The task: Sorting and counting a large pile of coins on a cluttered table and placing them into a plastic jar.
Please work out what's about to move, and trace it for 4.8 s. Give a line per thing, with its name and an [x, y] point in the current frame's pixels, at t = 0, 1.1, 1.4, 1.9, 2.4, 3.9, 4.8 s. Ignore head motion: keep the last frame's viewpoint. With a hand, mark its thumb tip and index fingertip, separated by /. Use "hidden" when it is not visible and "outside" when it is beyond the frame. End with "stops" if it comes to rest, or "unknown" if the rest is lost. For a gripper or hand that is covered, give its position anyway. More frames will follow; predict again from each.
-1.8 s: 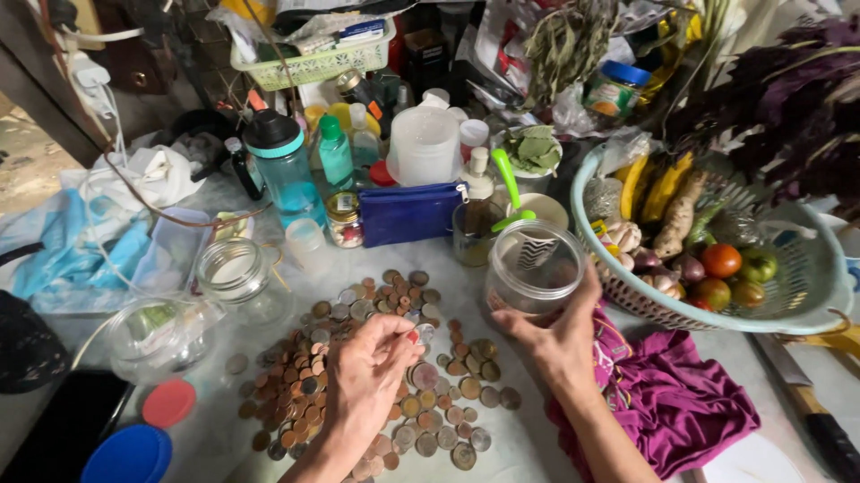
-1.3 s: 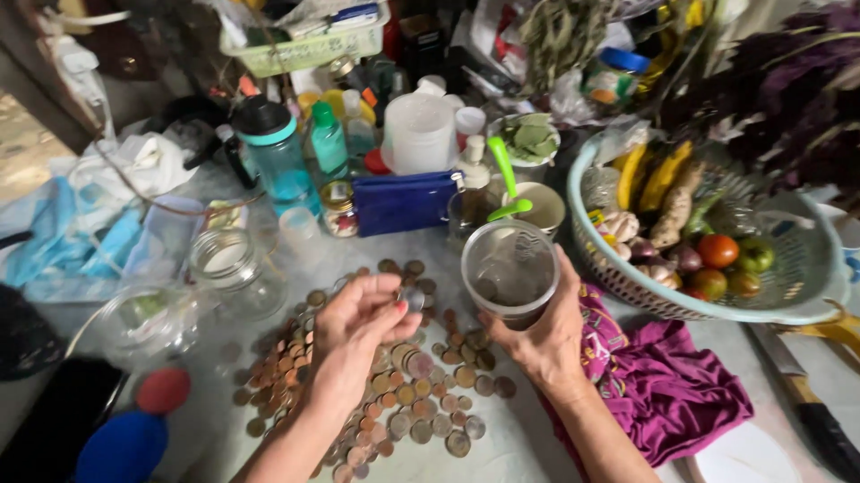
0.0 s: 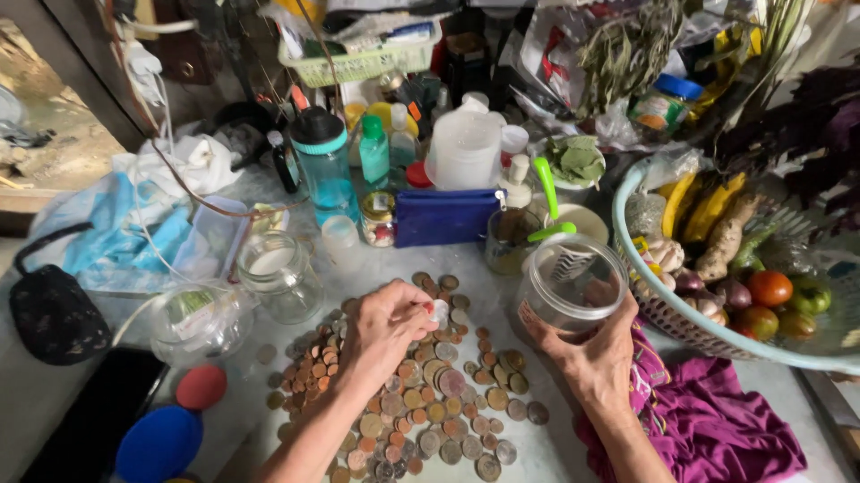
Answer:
clear plastic jar: [571, 287] [574, 289] [574, 290] [570, 288] [570, 289] [513, 335] [571, 295]
silver coin: [438, 313] [483, 295] stops
dull metal coin: hidden hidden hidden hidden [452, 384] [488, 340] hidden
left hand: [419, 303]/[423, 300] [459, 291]/[469, 286] [437, 318]/[445, 318] [400, 320]/[404, 326] [448, 395]/[455, 374] [476, 335]/[473, 329] [398, 367]/[404, 366]
right hand: [530, 321]/[612, 275] [532, 317]/[619, 271] [533, 320]/[616, 273] [529, 321]/[607, 272] [523, 334]/[615, 275] [499, 366]/[569, 297] [521, 337]/[606, 287]

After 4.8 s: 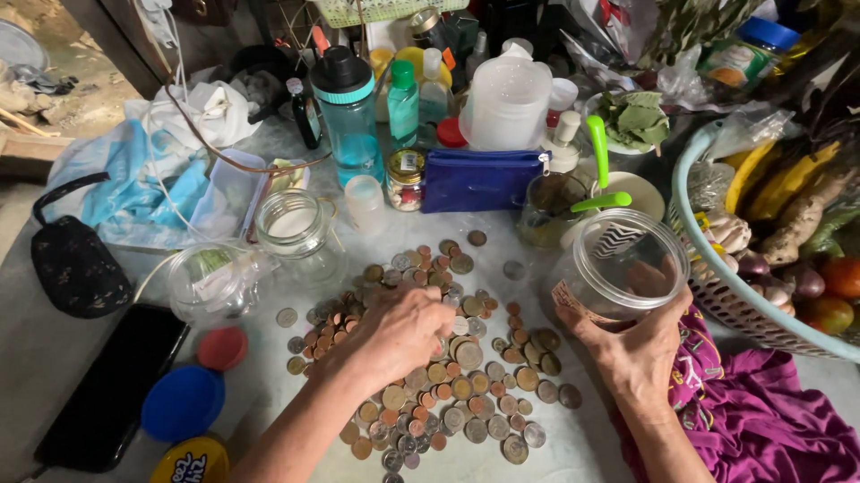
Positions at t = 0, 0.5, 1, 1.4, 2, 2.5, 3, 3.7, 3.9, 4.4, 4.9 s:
clear plastic jar: [621, 270] [624, 272] [622, 271] [626, 269] [623, 270] [602, 280] [564, 297] [612, 278] [615, 274] stops
large tarnished coin: hidden hidden hidden hidden [466, 329] [464, 291] [497, 293] hidden hidden hidden hidden
left hand: [427, 332]/[434, 332] [381, 307]/[410, 269] [381, 303]/[392, 300] [412, 314]/[426, 322] [453, 323]/[451, 333] [457, 289]/[457, 282] [485, 294]/[480, 285] [456, 290]/[466, 292] [450, 305]/[458, 315] [449, 319]/[459, 323] [466, 304]/[474, 306]
right hand: [563, 311]/[664, 263] [566, 313]/[667, 266] [564, 315]/[665, 267] [566, 311]/[669, 262] [565, 315]/[667, 261] [552, 321]/[655, 261] [539, 339]/[632, 268] [557, 317]/[663, 264] [556, 316]/[663, 261] [561, 311]/[668, 259] [562, 311]/[674, 265]

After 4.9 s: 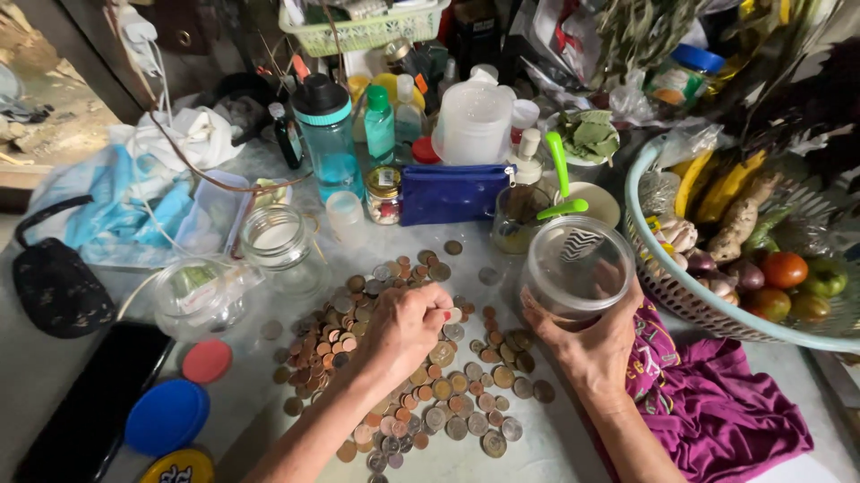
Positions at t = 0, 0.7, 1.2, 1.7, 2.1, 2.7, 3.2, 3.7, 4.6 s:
clear plastic jar: [576, 272] [512, 309] [492, 315] [511, 302] [529, 295] [549, 291] [542, 293] [556, 289] [501, 320]
small silver coin: [453, 315] [271, 313] hidden hidden hidden [252, 330] stops
large brass-colored coin: [442, 353] [442, 353] [442, 353] [442, 353] [442, 353] [442, 353] [432, 347] [420, 340] [472, 334]
left hand: [438, 308]/[446, 310] [251, 318]/[258, 310] [249, 329]/[253, 323] [248, 337]/[255, 314] [259, 338]/[262, 315] [399, 334]/[400, 331] [428, 363]/[437, 345] [423, 334]/[426, 329] [450, 328]/[457, 319]
right hand: [526, 309]/[621, 260] [480, 369]/[555, 284] [454, 371]/[532, 285] [469, 348]/[553, 278] [489, 347]/[564, 280] [508, 336]/[590, 273] [501, 337]/[586, 272] [512, 330]/[600, 268] [502, 370]/[560, 285]

